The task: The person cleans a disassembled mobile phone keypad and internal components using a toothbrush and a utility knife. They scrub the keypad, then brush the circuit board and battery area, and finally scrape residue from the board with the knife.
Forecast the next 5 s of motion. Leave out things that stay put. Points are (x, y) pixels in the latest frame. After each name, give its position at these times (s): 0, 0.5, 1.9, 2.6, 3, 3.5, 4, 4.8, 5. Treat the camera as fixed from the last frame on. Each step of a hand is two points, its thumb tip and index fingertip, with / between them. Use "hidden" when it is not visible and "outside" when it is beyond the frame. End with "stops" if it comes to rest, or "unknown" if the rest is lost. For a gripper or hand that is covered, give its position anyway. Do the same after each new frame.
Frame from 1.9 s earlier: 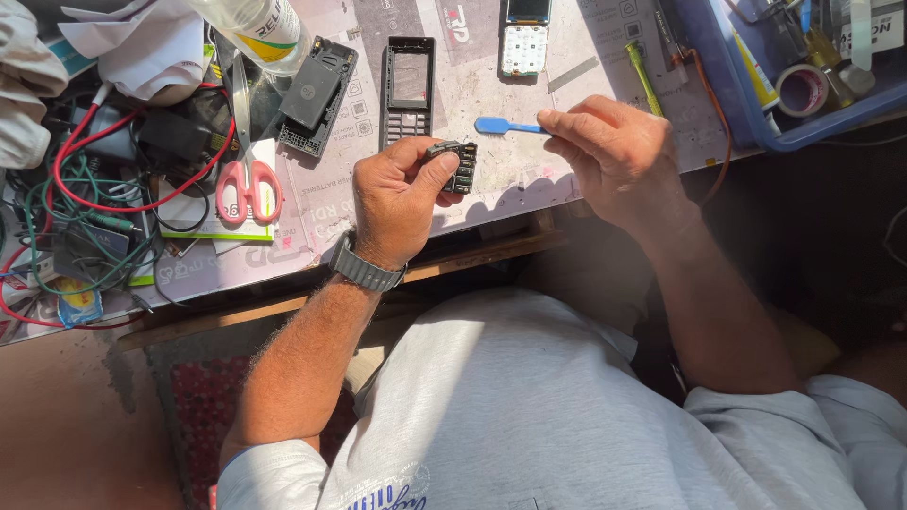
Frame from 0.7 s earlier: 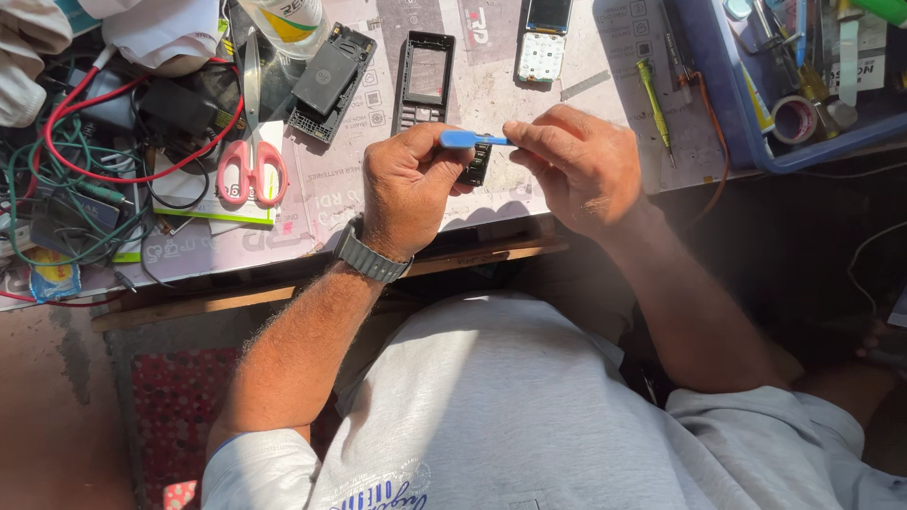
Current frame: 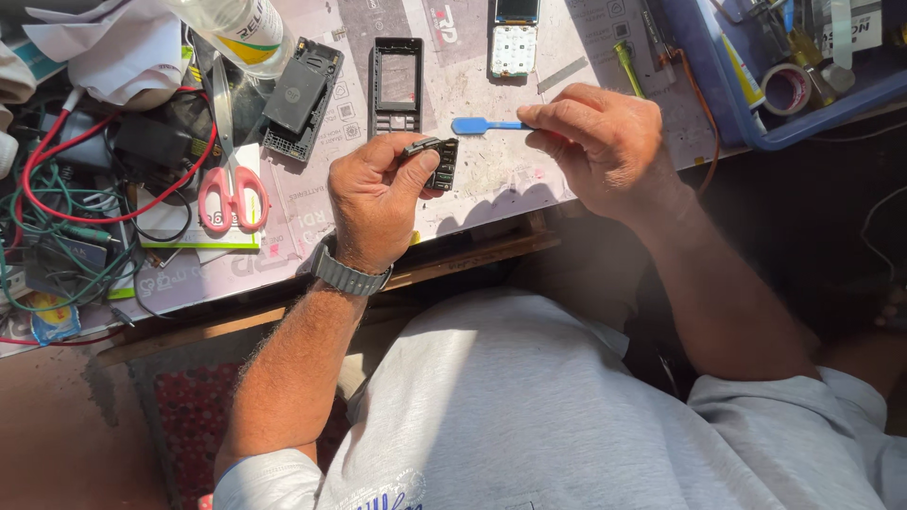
blue toothbrush: (527, 126) (543, 124) (518, 131) (526, 147) (541, 136) (546, 122) (542, 123) (531, 146) (541, 132)
black rubber phone keypad: (437, 159) (439, 155) (442, 141) (446, 152) (445, 156) (445, 160) (443, 164) (430, 164) (442, 166)
left hand: (432, 152)/(437, 142) (436, 145)/(438, 135) (450, 165)/(440, 126) (451, 170)/(448, 134) (446, 171)/(444, 139) (448, 173)/(445, 138) (445, 178)/(442, 137) (449, 180)/(444, 146) (463, 189)/(457, 150)
right hand: (509, 135)/(513, 113) (518, 132)/(522, 106) (502, 158)/(496, 133) (533, 146)/(533, 122) (530, 141)/(527, 119) (520, 129)/(518, 105) (521, 134)/(513, 106) (531, 158)/(532, 133) (521, 155)/(518, 132)

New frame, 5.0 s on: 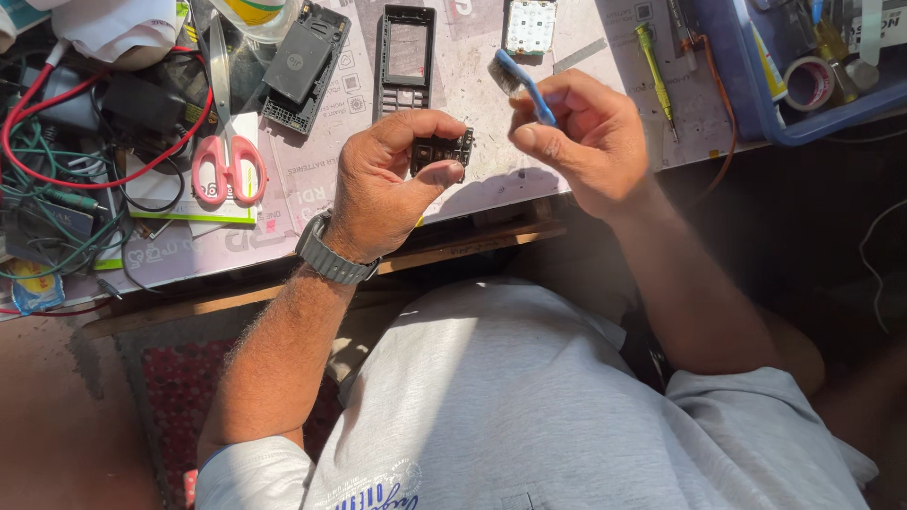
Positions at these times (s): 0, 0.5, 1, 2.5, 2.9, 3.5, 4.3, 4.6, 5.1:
blue toothbrush: (547, 118) (521, 121) (535, 152) (531, 119) (532, 127) (571, 155) (513, 151) (506, 145) (522, 141)
black rubber phone keypad: (442, 150) (440, 139) (423, 143) (441, 138) (439, 133) (429, 144) (453, 138) stops
left hand: (464, 176)/(459, 134) (459, 157)/(452, 127) (444, 157)/(439, 119) (460, 165)/(462, 131) (464, 158)/(452, 122) (453, 166)/(448, 135) (475, 165)/(476, 134) (477, 160)/(476, 132) (468, 161)/(471, 131)
right hand: (525, 142)/(523, 117) (481, 146)/(478, 131) (544, 163)/(539, 144) (488, 153)/(484, 137) (483, 144)/(484, 132) (565, 164)/(572, 139) (525, 151)/(524, 125) (527, 149)/(520, 126) (534, 144)/(528, 122)

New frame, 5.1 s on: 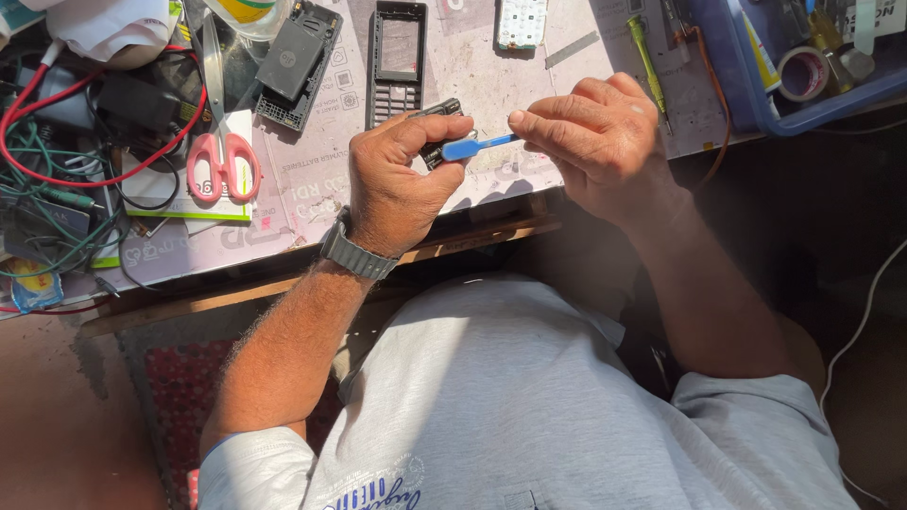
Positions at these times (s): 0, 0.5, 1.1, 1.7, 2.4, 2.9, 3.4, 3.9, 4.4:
blue toothbrush: (517, 136) (545, 135) (536, 123) (547, 112) (575, 93) outside (589, 0) (603, 45) (603, 45)
black rubber phone keypad: (444, 133) (442, 137) (443, 149) (452, 144) (426, 138) (493, 155) (489, 133) (485, 134) (493, 107)
left hand: (464, 157)/(467, 127) (467, 163)/(464, 130) (464, 165)/(458, 116) (471, 168)/(460, 102) (453, 160)/(435, 108) (496, 145)/(498, 131) (414, 63)/(362, 5) (409, 58)/(391, 65) (372, 59)/(401, 24)
right hand: (530, 140)/(523, 117) (541, 144)/(538, 119) (536, 130)/(531, 106) (535, 118)/(532, 90) (559, 105)/(560, 78) (626, 26)/outside (569, 62)/(581, 34) (482, 155)/(502, 118) (520, 110)/(506, 100)

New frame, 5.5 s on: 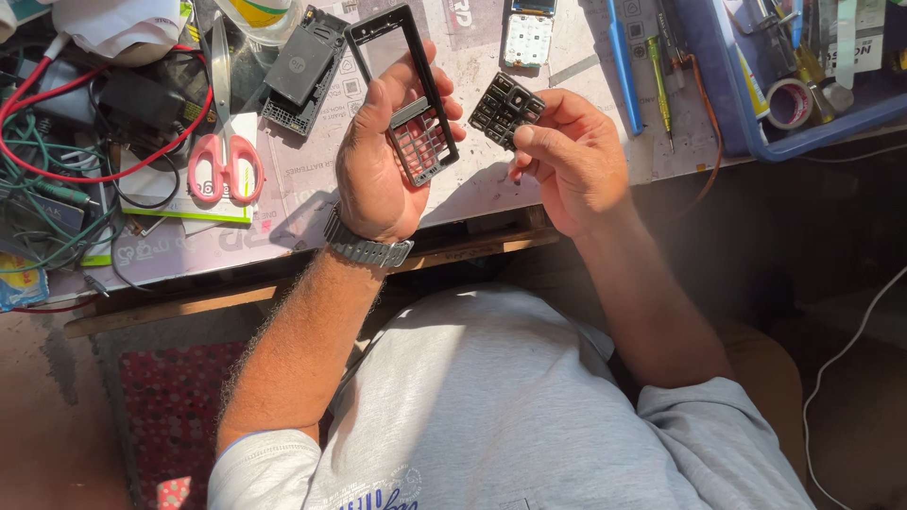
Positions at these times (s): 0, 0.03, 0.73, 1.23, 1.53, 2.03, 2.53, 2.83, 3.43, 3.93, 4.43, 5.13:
black rubber phone keypad: (506, 112) (510, 112) (466, 131) (437, 132) (441, 145) (452, 144) (449, 121) (455, 124) (452, 144) (453, 146) (455, 135) (469, 161)
black phone front housing: (404, 96) (402, 97) (400, 99) (403, 96) (408, 101) (438, 93) (445, 72) (453, 75) (448, 92) (444, 95) (436, 88) (459, 108)
left hand: (378, 90)/(430, 55) (361, 87)/(431, 58) (367, 104)/(414, 60) (371, 115)/(417, 55) (366, 99)/(432, 61) (432, 123)/(427, 111) (434, 140)/(430, 110) (438, 142)/(431, 103) (439, 139)/(441, 120) (442, 138)/(439, 135) (450, 124)/(436, 119) (438, 142)/(433, 118)
right hand: (521, 135)/(517, 115) (527, 133)/(523, 114) (468, 141)/(475, 123) (432, 170)/(428, 138) (462, 151)/(468, 110) (474, 130)/(472, 120) (473, 139)/(469, 111) (479, 140)/(476, 121) (476, 128)/(469, 127) (476, 126)/(465, 121) (467, 153)/(451, 130) (501, 151)/(480, 135)

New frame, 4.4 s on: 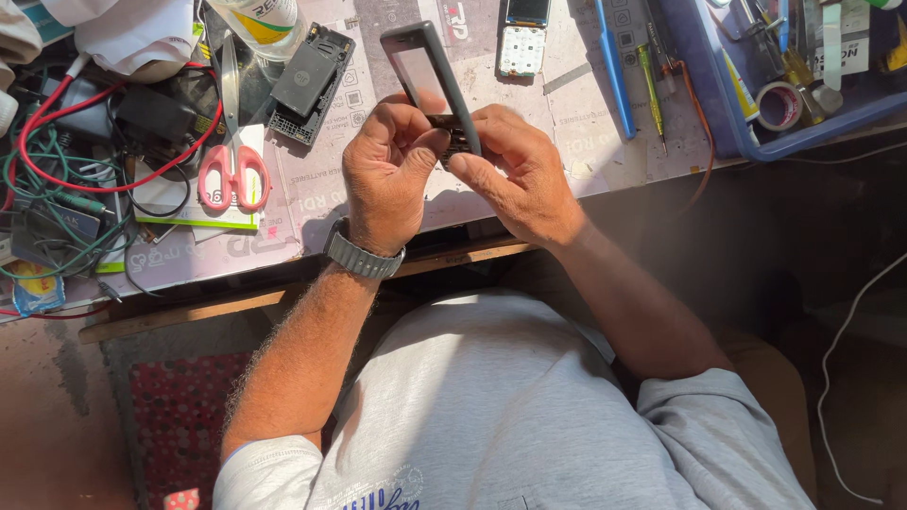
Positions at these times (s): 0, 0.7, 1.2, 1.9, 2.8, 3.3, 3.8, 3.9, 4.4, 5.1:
black rubber phone keypad: (453, 142) (468, 167) (470, 169) (470, 172) (470, 163) (467, 158) (470, 158) (471, 162) (463, 157) (463, 176)
black phone front housing: (434, 96) (457, 116) (457, 117) (462, 121) (473, 113) (469, 109) (470, 109) (472, 113) (465, 108) (461, 125)
left hand: (448, 132)/(435, 127) (437, 149)/(431, 126) (442, 152)/(431, 128) (443, 167)/(434, 138) (444, 169)/(443, 150) (442, 162)/(446, 152) (441, 163)/(444, 150) (443, 165)/(443, 151) (438, 163)/(440, 150) (428, 159)/(439, 148)
right hand: (464, 159)/(449, 137) (498, 157)/(477, 141) (498, 165)/(488, 151) (503, 180)/(488, 148) (500, 177)/(492, 150) (496, 185)/(492, 151) (500, 185)/(492, 155) (501, 187)/(494, 156) (492, 186)/(487, 159) (497, 170)/(489, 166)

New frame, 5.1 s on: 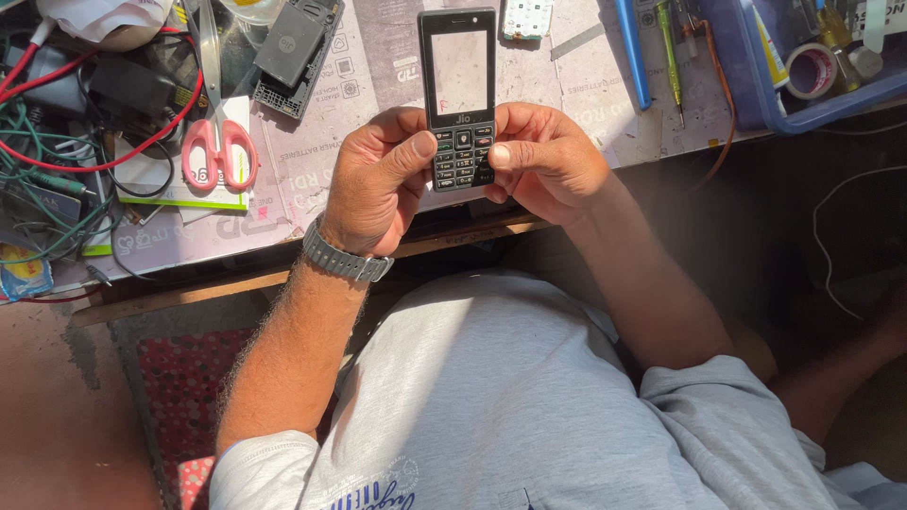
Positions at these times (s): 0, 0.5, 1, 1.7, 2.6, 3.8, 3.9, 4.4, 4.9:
black rubber phone keypad: (462, 157) (464, 161) (473, 171) (468, 144) (473, 143) (428, 6) (422, 8) (397, 27) (397, 27)
black phone front housing: (459, 101) (458, 107) (476, 116) (453, 90) (454, 98) outside outside outside outside
left hand: (424, 138)/(437, 127) (424, 136)/(437, 140) (439, 140)/(454, 142) (425, 119)/(438, 121) (444, 124)/(448, 97) (398, 172)/(372, 130) (392, 165)/(369, 128) (404, 161)/(382, 129) (411, 164)/(393, 137)
right hand: (498, 150)/(490, 145) (496, 154)/(488, 147) (508, 114)/(480, 134) (504, 115)/(494, 125) (490, 133)/(492, 127) outside outside outside outside

